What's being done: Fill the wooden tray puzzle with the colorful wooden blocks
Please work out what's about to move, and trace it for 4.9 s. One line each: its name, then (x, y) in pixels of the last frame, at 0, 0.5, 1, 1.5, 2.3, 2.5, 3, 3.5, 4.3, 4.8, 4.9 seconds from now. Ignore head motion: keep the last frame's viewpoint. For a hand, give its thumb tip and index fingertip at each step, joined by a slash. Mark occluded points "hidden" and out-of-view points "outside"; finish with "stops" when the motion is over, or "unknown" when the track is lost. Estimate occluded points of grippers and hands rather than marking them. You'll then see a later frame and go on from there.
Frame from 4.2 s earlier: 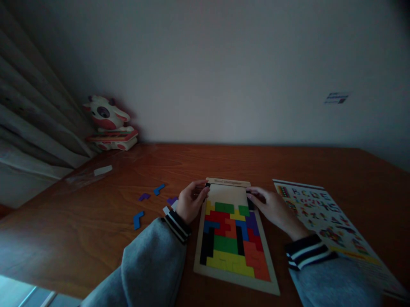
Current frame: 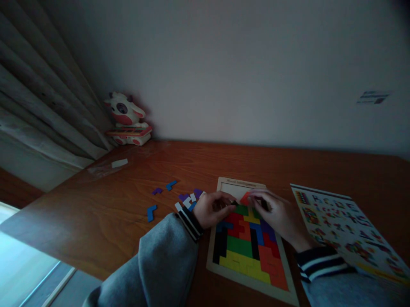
wooden puzzle tray: (247, 238) (247, 238) (247, 238) (247, 238) (247, 238) (246, 236) (249, 252) stops
black bar block: (233, 205) (234, 217) (235, 231) (235, 231) (237, 206) (252, 191) (255, 189) (241, 204) (233, 201) stops
orange notched block: (245, 199) (242, 196) (225, 185) (224, 187) (224, 187) (224, 187) (226, 198) stops
left hand: (235, 209)/(235, 201) (244, 222)/(249, 205) (238, 209)/(236, 194) (210, 200)/(215, 192) (220, 218)/(224, 205) (219, 214)/(224, 205) (220, 212)/(225, 210) (219, 209)/(224, 204) (209, 203)/(215, 198) (212, 207)/(217, 202) (214, 210)/(220, 202)
right hand: (254, 200)/(249, 196) (252, 200)/(244, 191) (254, 199)/(247, 192) (249, 207)/(244, 202) (246, 206)/(242, 209) (260, 194)/(255, 195) (263, 193)/(260, 194) (248, 206)/(242, 203) (241, 206)/(236, 202) (237, 210)/(230, 199) (237, 210)/(231, 199)

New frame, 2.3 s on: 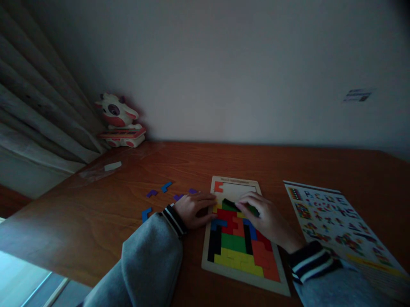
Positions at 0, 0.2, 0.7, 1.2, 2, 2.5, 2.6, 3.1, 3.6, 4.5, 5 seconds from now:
wooden puzzle tray: (241, 234) (241, 234) (244, 250) stops
black bar block: (231, 205) (246, 189) (248, 187) (235, 203) (228, 200) (225, 199) (225, 199) (234, 201) stops
orange notched block: (218, 187) (218, 187) (220, 198) stops
red block: (198, 204) (198, 204) (198, 204) (198, 204) (198, 204) (198, 204) (198, 204) (198, 204) (199, 207) (219, 212) (220, 214)
left hand: (215, 217)/(219, 204) (214, 213)/(219, 204) (215, 212)/(220, 209) (215, 209)/(219, 204) (204, 203)/(210, 198) (207, 207)/(213, 202) (209, 210)/(215, 201) (205, 209)/(210, 197) (198, 211)/(203, 202) (221, 221)/(223, 212) (220, 229)/(224, 218)
right hand: (240, 205)/(237, 207) (254, 192)/(250, 193) (256, 191)/(254, 192) (243, 204)/(237, 201) (236, 205)/(231, 201) (232, 209)/(225, 198) (232, 208)/(226, 199) (240, 204)/(236, 201) stops

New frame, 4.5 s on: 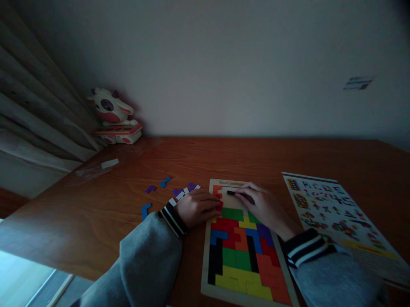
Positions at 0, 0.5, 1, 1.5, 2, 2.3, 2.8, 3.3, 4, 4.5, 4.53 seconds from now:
black bar block: (233, 194) (234, 193) (233, 194) (233, 194) (254, 178) (255, 175) (262, 180) (263, 183) stops
blue block: (188, 203) (188, 203) (188, 203) (188, 203) (188, 203) (188, 203) (188, 203) (188, 203) (192, 194) stops
left hand: (220, 213)/(222, 205) (220, 221)/(224, 210) (220, 219)/(223, 209) (219, 218)/(223, 204) (219, 216)/(222, 201) (218, 215)/(222, 200) (216, 206)/(215, 195) (194, 195)/(194, 184) (194, 197)/(197, 188) (198, 197)/(200, 193) (198, 197)/(200, 193)
right hand: (238, 194)/(235, 194) (238, 195)/(235, 194) (238, 195)/(235, 195) (239, 194)/(235, 195) (260, 179)/(257, 180) (261, 180)/(258, 177) (270, 183)/(266, 183) (269, 186)/(270, 188) (267, 186)/(268, 185) stops

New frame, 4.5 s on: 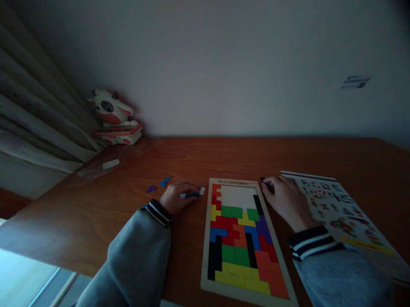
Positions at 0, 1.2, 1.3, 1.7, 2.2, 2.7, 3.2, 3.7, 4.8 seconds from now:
blue block: (192, 195) (206, 184) (207, 185) (208, 178) (221, 185) (227, 196) (256, 175) (257, 176) (255, 178)
small white block: hidden (232, 189) (236, 185) (236, 183) (232, 187) hidden hidden hidden (185, 190)
left hand: (197, 197)/(199, 192) (209, 187)/(205, 184) (207, 185)/(203, 183) (206, 173)/(204, 174) (219, 187)/(219, 185) (228, 198)/(228, 196) (207, 180)/(205, 177) (196, 186)/(195, 184) (178, 226)/(186, 210)
right hand: (265, 184)/(265, 185) (234, 193)/(233, 195) (237, 190)/(236, 191) (239, 187)/(236, 184) (237, 191)/(234, 190) (233, 203)/(227, 195) (261, 174)/(259, 175) (262, 173)/(261, 176) (259, 175)/(258, 179)

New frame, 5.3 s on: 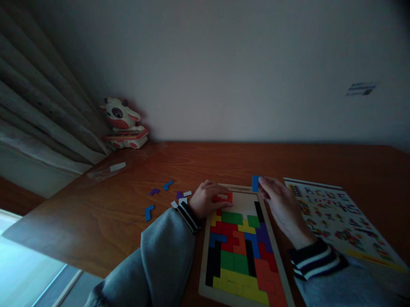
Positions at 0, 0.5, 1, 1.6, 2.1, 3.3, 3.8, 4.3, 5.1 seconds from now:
blue block: (255, 183) (243, 194) (236, 198) (232, 195) (231, 194) (245, 191) (245, 189) (250, 187) (249, 189)
left hand: (233, 206)/(230, 195) (219, 203)/(221, 197) (215, 209)/(219, 205) (215, 208)/(219, 206) (216, 208)/(220, 201) (218, 211)/(223, 202) (217, 206)/(222, 200) (218, 209)/(223, 203) (177, 215)/(167, 185)
right hand: (261, 180)/(258, 183) (245, 193)/(245, 189) (240, 209)/(230, 204) (231, 206)/(226, 201) (232, 205)/(223, 199) (241, 203)/(237, 199) (247, 195)/(242, 187) (249, 192)/(246, 181) (246, 194)/(245, 186)

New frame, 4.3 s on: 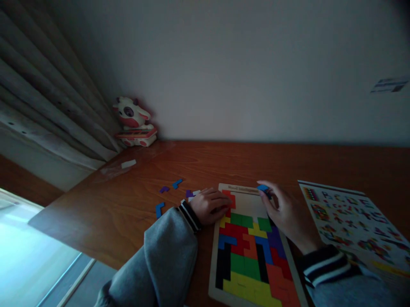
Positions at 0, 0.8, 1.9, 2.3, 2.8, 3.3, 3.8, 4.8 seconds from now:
blue block: (263, 188) (261, 190) (261, 191) (265, 188) (271, 186) (263, 191) (257, 189) (254, 189)
purple block: (165, 189) hidden (188, 195) (188, 195) (190, 194) (189, 191) (237, 197) (243, 209)
blue zigzag block: (177, 183) (178, 183) (196, 185) stops
left hand: (228, 209)/(233, 204) (186, 213)/(176, 183) (189, 199)/(193, 192) (191, 198)/(193, 193) (191, 199)/(193, 194) (193, 194)/(192, 190) (237, 199)/(236, 193) (239, 212)/(246, 212)
right hand: (262, 193)/(258, 182) (258, 195)/(257, 186) (258, 196)/(257, 187) (263, 193)/(264, 181) (269, 191)/(270, 182) (267, 188)/(272, 178) (264, 189)/(262, 188) (262, 191)/(258, 189)

